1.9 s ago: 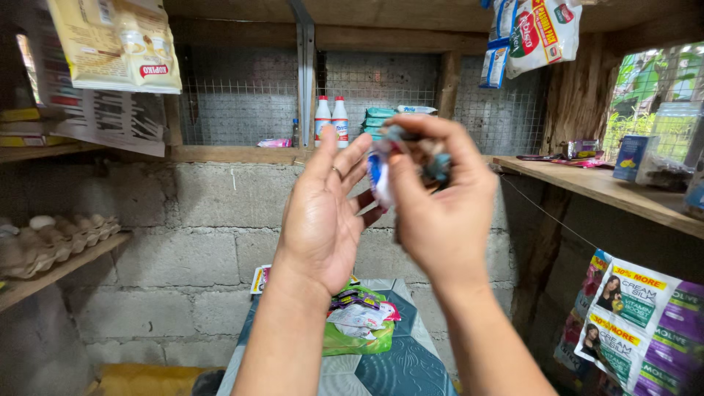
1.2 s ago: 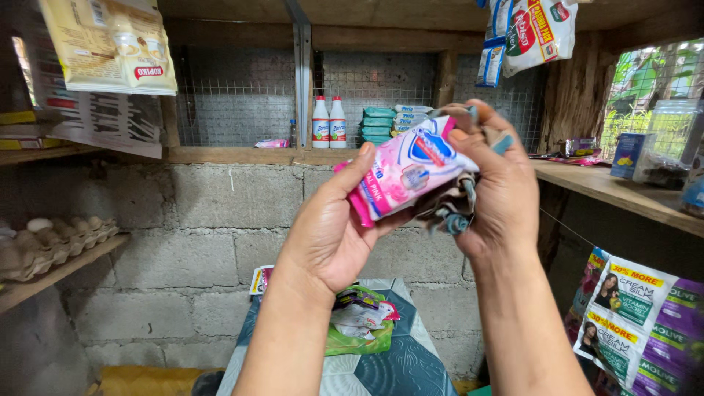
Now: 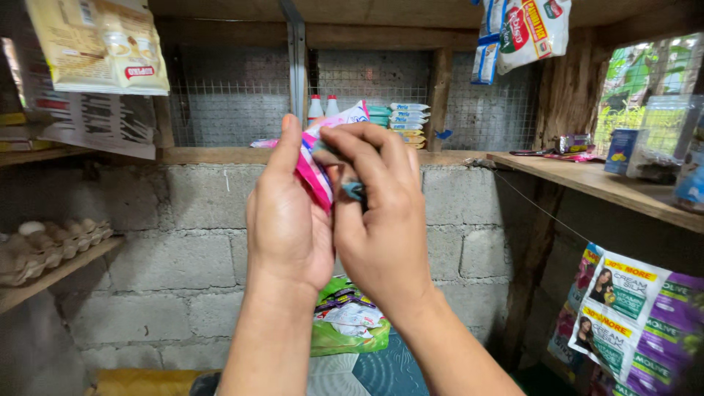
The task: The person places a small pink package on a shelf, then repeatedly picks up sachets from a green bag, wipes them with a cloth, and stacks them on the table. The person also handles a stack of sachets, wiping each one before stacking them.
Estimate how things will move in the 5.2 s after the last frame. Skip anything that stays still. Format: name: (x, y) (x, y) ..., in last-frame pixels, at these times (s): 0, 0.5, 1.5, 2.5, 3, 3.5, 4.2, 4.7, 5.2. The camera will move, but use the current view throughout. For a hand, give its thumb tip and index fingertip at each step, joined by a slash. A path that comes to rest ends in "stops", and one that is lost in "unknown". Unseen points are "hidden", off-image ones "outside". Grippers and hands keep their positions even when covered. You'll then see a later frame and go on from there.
pink Safeguard soap packet: (322, 148) (328, 147) (336, 145) (344, 181) (349, 208) (344, 221) (289, 200) (291, 214) (318, 233)
brown and teal patterned cloth: (345, 178) (360, 182) (329, 201) (386, 228) (382, 248) (377, 264) (317, 236) (315, 249) (341, 278)
left hand: (282, 122)/(316, 130) (293, 116)/(328, 122) (281, 144)/(313, 151) (328, 173)/(341, 170) (337, 209)/(344, 211) (332, 231)/(328, 234) (264, 204)/(261, 206) (274, 216)/(272, 214) (313, 251)/(301, 244)
right hand: (349, 186)/(331, 138) (361, 189)/(340, 145) (343, 214)/(307, 170) (390, 179)/(368, 198) (371, 216)/(369, 227) (364, 234)/(368, 242) (306, 210)/(310, 202) (298, 225)/(302, 218) (323, 256)/(328, 247)

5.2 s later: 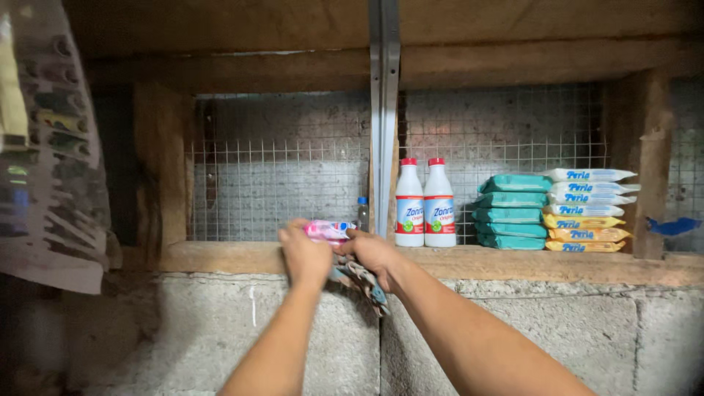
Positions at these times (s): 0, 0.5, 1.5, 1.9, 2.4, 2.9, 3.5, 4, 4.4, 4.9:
pink Safeguard soap packet: (328, 230) (261, 90) stops
brown and teal patterned cloth: (361, 282) (362, 300) (381, 352) (379, 361) (364, 338) (359, 311) (414, 288) (399, 268) (369, 287) (334, 333)
green plastic bag: (340, 344) (340, 344) (340, 344) (340, 344) (340, 344) (338, 313) (342, 309) (339, 316) (325, 329) (331, 315)
white and blue detergent sachets: hidden hidden hidden hidden hidden hidden (386, 260) (383, 235) (339, 286) (358, 274)
left hand: (321, 241)/(305, 229) (320, 269)/(301, 237) (327, 334)/(325, 325) (335, 331)/(335, 322) (340, 325)/(339, 320) (325, 306)/(321, 302) (320, 333)/(305, 300) (300, 284)/(297, 282) (308, 291)/(312, 287) (290, 312)/(293, 320)
right hand: (335, 252)/(342, 234) (357, 262)/(356, 250) (389, 328)/(380, 323) (386, 336)/(376, 338) (363, 304)/(354, 316) (347, 321)/(364, 292) (394, 249)/(390, 256) (386, 222)/(382, 230) (352, 254)/(355, 251) (313, 342)/(337, 303)

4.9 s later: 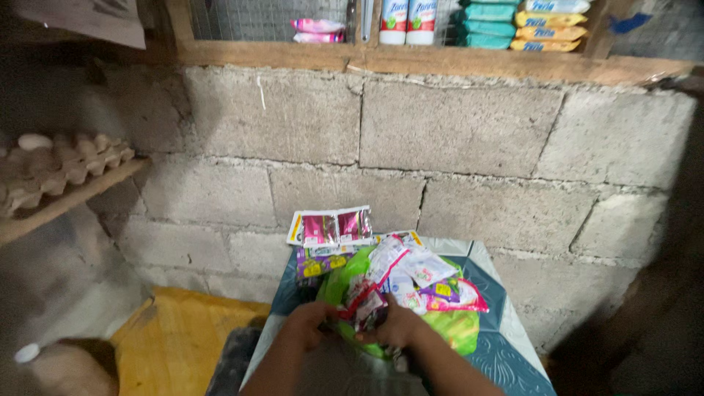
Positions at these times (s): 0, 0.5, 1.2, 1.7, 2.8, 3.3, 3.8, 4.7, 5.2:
brown and teal patterned cloth: (385, 330) (408, 336) (437, 251) (447, 265) (432, 259) (428, 333) (410, 326) (391, 279) (382, 260)
green plastic bag: (385, 314) (362, 326) (370, 336) (378, 331) (368, 312) (359, 290) (361, 288) (369, 312) (360, 328)
white and pink Ariel sachets: (365, 305) (381, 291) (415, 206) (422, 229) (399, 224) (381, 302) (369, 307) (398, 324) (398, 324)
pink Cream Silk sachet strip: (331, 227) (331, 227) (331, 227) (331, 227) (331, 227) (331, 227) (331, 227) (331, 227) (325, 209)
left hand: (335, 299)/(338, 306) (330, 279)/(343, 285) (343, 289)/(326, 271) (352, 326)/(325, 284) (352, 307)/(334, 282) (333, 304)/(327, 267) (331, 287)/(325, 271) (336, 290)/(336, 286) (304, 249)/(309, 250)
right hand: (361, 339)/(388, 294) (379, 300)/(391, 315) (430, 198)/(424, 206) (439, 208)/(426, 215) (428, 202)/(409, 208) (402, 311)/(404, 302) (388, 285)/(401, 275) (383, 307)/(386, 303) (365, 225)/(360, 228)

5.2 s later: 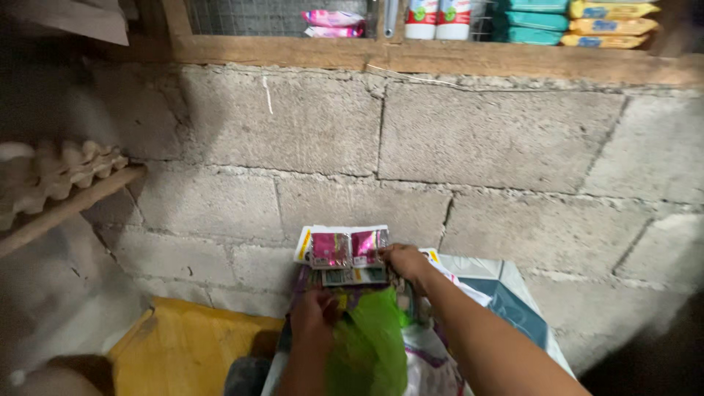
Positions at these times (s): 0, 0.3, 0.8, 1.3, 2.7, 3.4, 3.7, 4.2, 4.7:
brown and teal patterned cloth: (405, 297) (409, 285) (424, 267) (526, 269) outside outside outside outside outside
pink Cream Silk sachet strip: (343, 246) (358, 244) (361, 251) (420, 224) hidden outside outside hidden hidden
left hand: (318, 285)/(324, 286) (308, 299)/(313, 293) (308, 284)/(312, 277) (375, 289)/(346, 261) outside (478, 302)/(464, 302) (484, 292)/(394, 256) (516, 333)/(488, 361) (569, 294)/(562, 272)
right hand: (386, 258)/(380, 260) (390, 266)/(392, 257) (411, 219)/(400, 214) (536, 185)/(488, 166) (629, 376)/(623, 376) (614, 337)/(610, 338) (621, 309)/(613, 311) outside/(679, 299) (648, 324)/(625, 276)

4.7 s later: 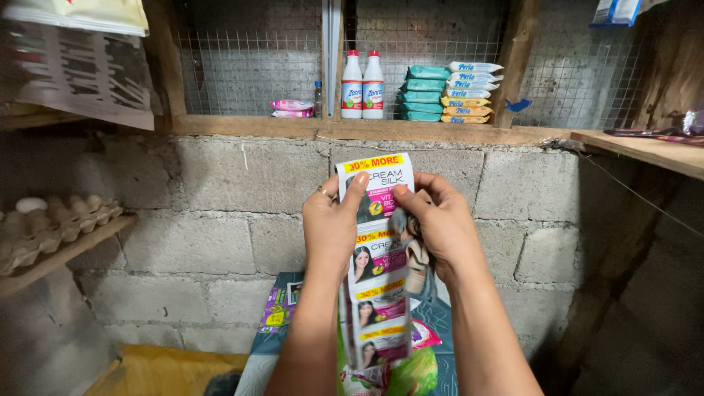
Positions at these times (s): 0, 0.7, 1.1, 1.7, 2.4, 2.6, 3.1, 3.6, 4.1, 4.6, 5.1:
brown and teal patterned cloth: (414, 251) (400, 252) (363, 211) (378, 207) (365, 303) (382, 309) (424, 242) (490, 252) (525, 282) (505, 273) (481, 253)
pink Cream Silk sachet strip: (377, 259) (384, 249) (351, 188) (326, 184) (314, 225) (335, 248) (354, 269) (410, 346) (408, 311) (411, 306) (392, 296)
left hand: (363, 176)/(368, 174) (360, 179)/(369, 195) (324, 169)/(358, 161) (267, 160)/(318, 142) (276, 229)/(355, 217) (269, 237)/(357, 204) (270, 221)/(355, 200) (308, 212)/(403, 254) (392, 250)/(394, 227) (400, 223)/(377, 213) (362, 236)/(370, 209)
right hand: (396, 188)/(399, 179) (417, 170)/(425, 168) (365, 191)/(371, 162) (376, 218)/(366, 179) (339, 283)/(337, 226) (376, 299)/(370, 236) (410, 251)/(406, 205) (444, 257)/(435, 239) (539, 201)/(493, 215) (461, 268)/(466, 211) (437, 279)/(428, 241)

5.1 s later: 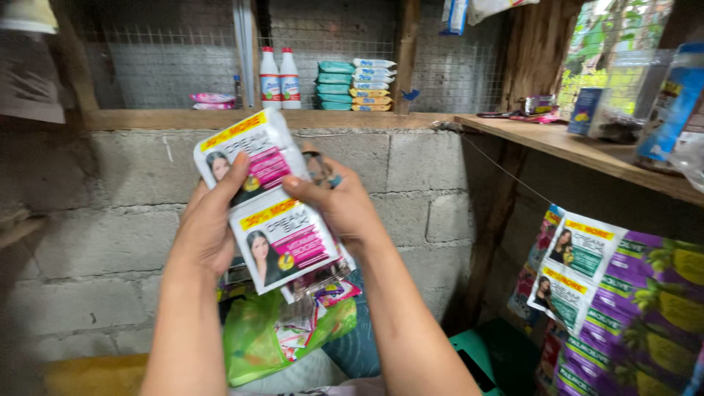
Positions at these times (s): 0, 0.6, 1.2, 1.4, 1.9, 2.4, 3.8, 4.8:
brown and teal patterned cloth: (318, 171) (321, 121) (260, 156) (234, 168) (229, 168) (229, 168) (246, 161) (289, 159)
pink Cream Silk sachet strip: (267, 204) (248, 193) (236, 175) (225, 163) (257, 163) (207, 153) (222, 162) (242, 164)
left hand: (240, 163)/(251, 152) (193, 163)/(230, 154) (211, 158)/(237, 144) (222, 167)/(251, 151) (243, 171)/(272, 157) (178, 149)/(221, 131) (235, 158)/(259, 151) (205, 117)/(225, 128)
right hand: (289, 185)/(289, 168) (310, 143)/(332, 104) (262, 174)/(269, 129) (230, 183)/(236, 141) (249, 181)/(244, 144) (249, 180)/(238, 141) (245, 164)/(238, 146) (280, 155)/(286, 128)

